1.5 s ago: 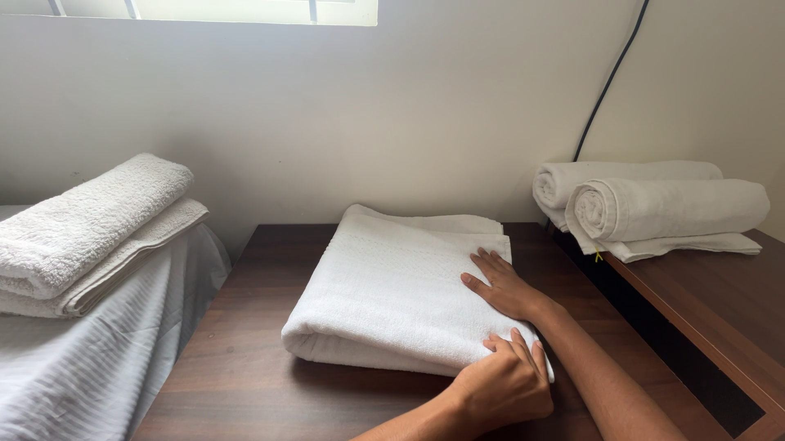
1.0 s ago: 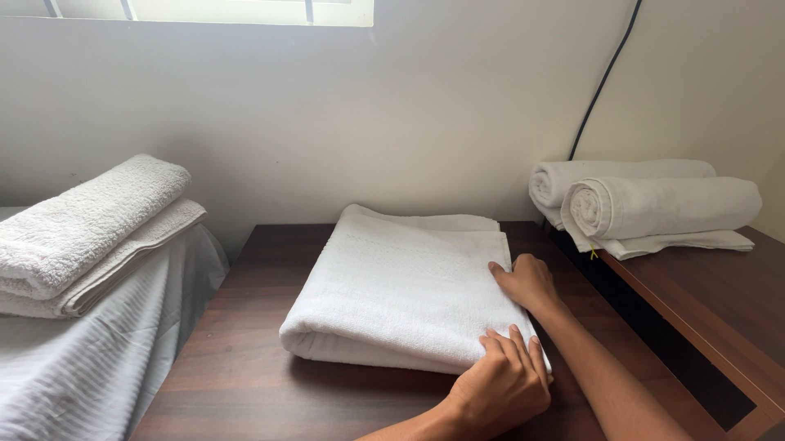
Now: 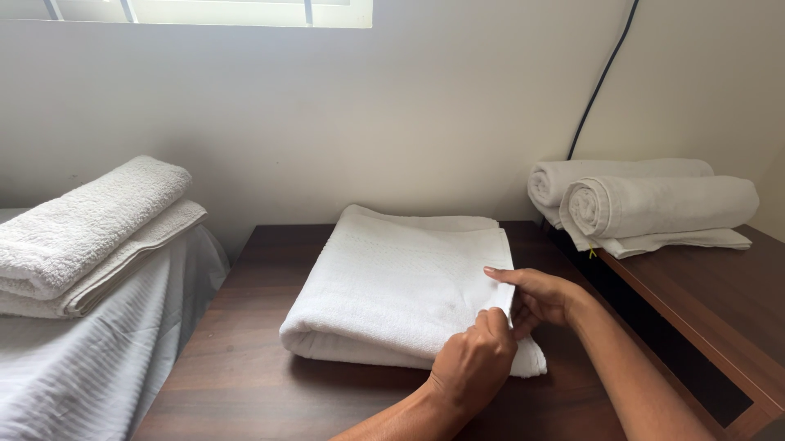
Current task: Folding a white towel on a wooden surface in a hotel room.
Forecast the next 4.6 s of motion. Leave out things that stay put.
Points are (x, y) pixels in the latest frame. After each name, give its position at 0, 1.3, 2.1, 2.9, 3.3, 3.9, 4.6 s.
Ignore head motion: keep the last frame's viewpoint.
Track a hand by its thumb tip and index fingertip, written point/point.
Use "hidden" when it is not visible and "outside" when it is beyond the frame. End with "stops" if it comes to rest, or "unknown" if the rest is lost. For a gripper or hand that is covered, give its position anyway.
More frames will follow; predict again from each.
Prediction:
white towel with ribbed band: (406, 292) (409, 292) (418, 292) (418, 292) (424, 291) (419, 294) (429, 308)
left hand: (494, 329)/(486, 332) (536, 389)/(538, 362) (415, 307)/(398, 274) (353, 281)/(344, 256) (340, 275)/(316, 261) (344, 275)/(323, 292) (337, 281)/(323, 292)
right hand: (489, 270)/(499, 308) (462, 277)/(473, 248) (457, 276)/(473, 252) (405, 347)/(422, 288) (423, 372)/(391, 305) (435, 361)/(387, 313) (385, 385)/(370, 346)

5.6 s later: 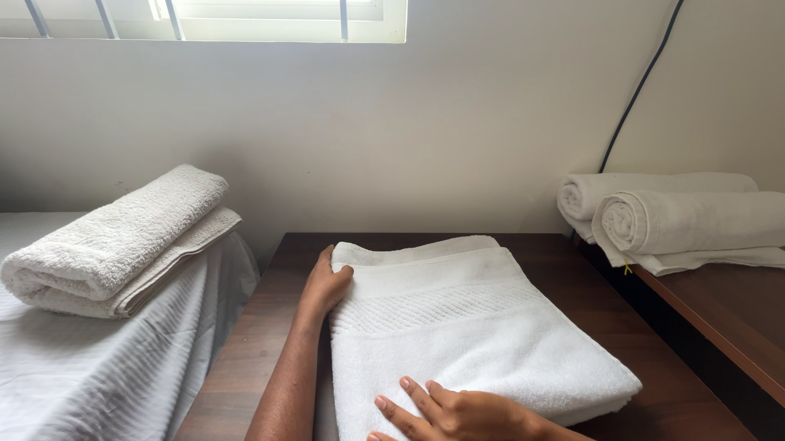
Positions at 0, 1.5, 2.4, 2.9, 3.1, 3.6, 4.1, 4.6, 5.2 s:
white towel with ribbed band: (456, 333) (443, 318) (439, 305) (441, 302) (442, 300) (443, 302) (443, 300) (465, 305) (480, 290)
left hand: (347, 270)/(324, 246) (374, 309)/(346, 309) (370, 300)/(334, 312) (369, 308)/(333, 312) (373, 313)/(333, 311) (343, 314)/(343, 318) (347, 311)/(350, 309) (441, 300)/(414, 254) (488, 309)/(491, 277)
right hand: (406, 425)/(369, 427) (457, 330)/(470, 286) (473, 302)/(493, 280) (441, 367)/(435, 304) (434, 388)/(421, 309) (435, 387)/(420, 315) (431, 359)/(435, 302) (438, 364)/(435, 318) (486, 321)/(491, 293)

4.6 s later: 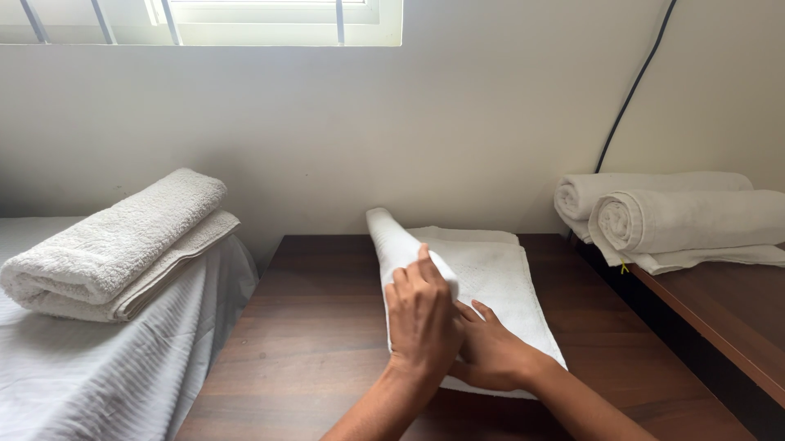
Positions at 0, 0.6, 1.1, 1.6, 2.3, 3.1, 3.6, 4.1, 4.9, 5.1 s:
white towel with ribbed band: (461, 304) (476, 289) (489, 295) (495, 297) (509, 300) (517, 296) (520, 306) stops
left hand: (437, 299)/(410, 253) (483, 307)/(486, 275) (522, 343)/(521, 300) (509, 356)/(518, 286) (540, 341)/(544, 310) (553, 368)/(564, 335) (557, 377)/(568, 346) (529, 379)/(533, 345) (482, 336)/(475, 298) (486, 345)/(489, 312)
right hand: (435, 363)/(432, 318) (483, 320)/(488, 292) (502, 314)/(501, 299) (521, 306)/(531, 279) (549, 289)/(547, 290) (545, 264)/(558, 242) (533, 268)/(545, 230) (501, 290)/(503, 258) (502, 289)/(534, 263) (504, 285)/(532, 262)

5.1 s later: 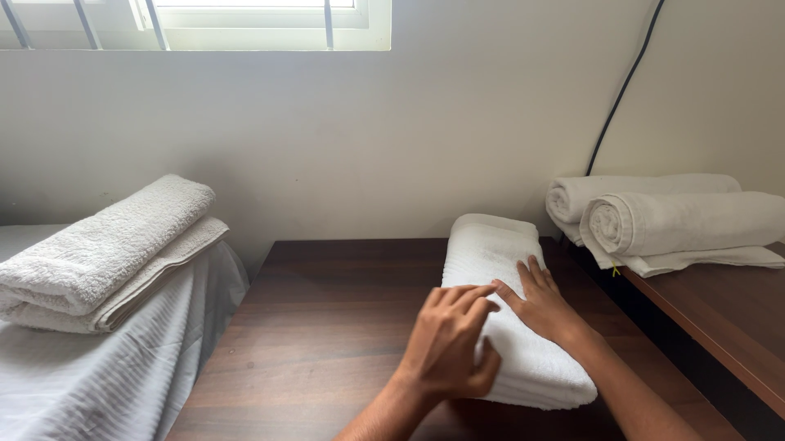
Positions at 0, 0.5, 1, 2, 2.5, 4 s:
white towel with ribbed band: (508, 310) (509, 308) (491, 314) (462, 321) (434, 342) (437, 348)
left hand: (478, 347)/(481, 314) (526, 368)/(503, 312) (463, 314)/(418, 310) (429, 296)/(378, 267) (454, 332)/(459, 300) (406, 306)/(410, 284)
right hand: (496, 287)/(524, 263) (503, 281)/(532, 257) (492, 309)/(506, 275) (515, 374)/(497, 296) (476, 378)/(475, 309) (482, 401)/(470, 308)

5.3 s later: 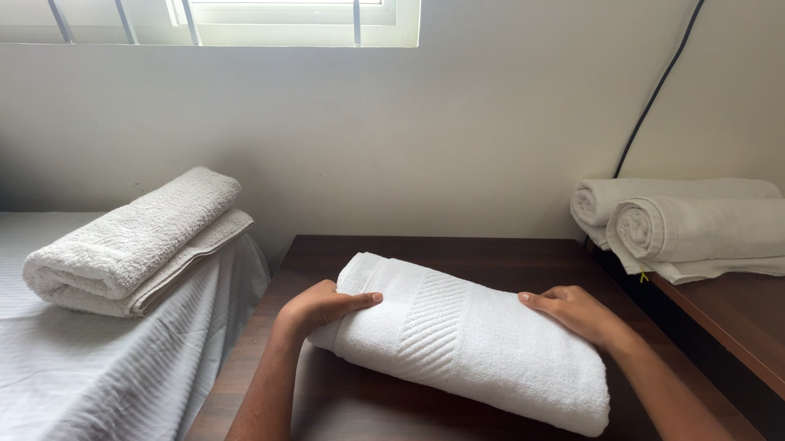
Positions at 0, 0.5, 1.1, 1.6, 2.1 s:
white towel with ribbed band: (464, 341) (462, 345) (433, 331) (431, 328) (458, 312)
left hand: (382, 302)/(346, 313) (384, 288)/(332, 303) (347, 263)/(320, 285) (408, 282)/(383, 293) (430, 275)/(408, 258)
right hand: (527, 300)/(544, 307) (527, 348)/(541, 358) (478, 335)/(483, 353) (466, 332)/(487, 363) (504, 299)/(483, 311)

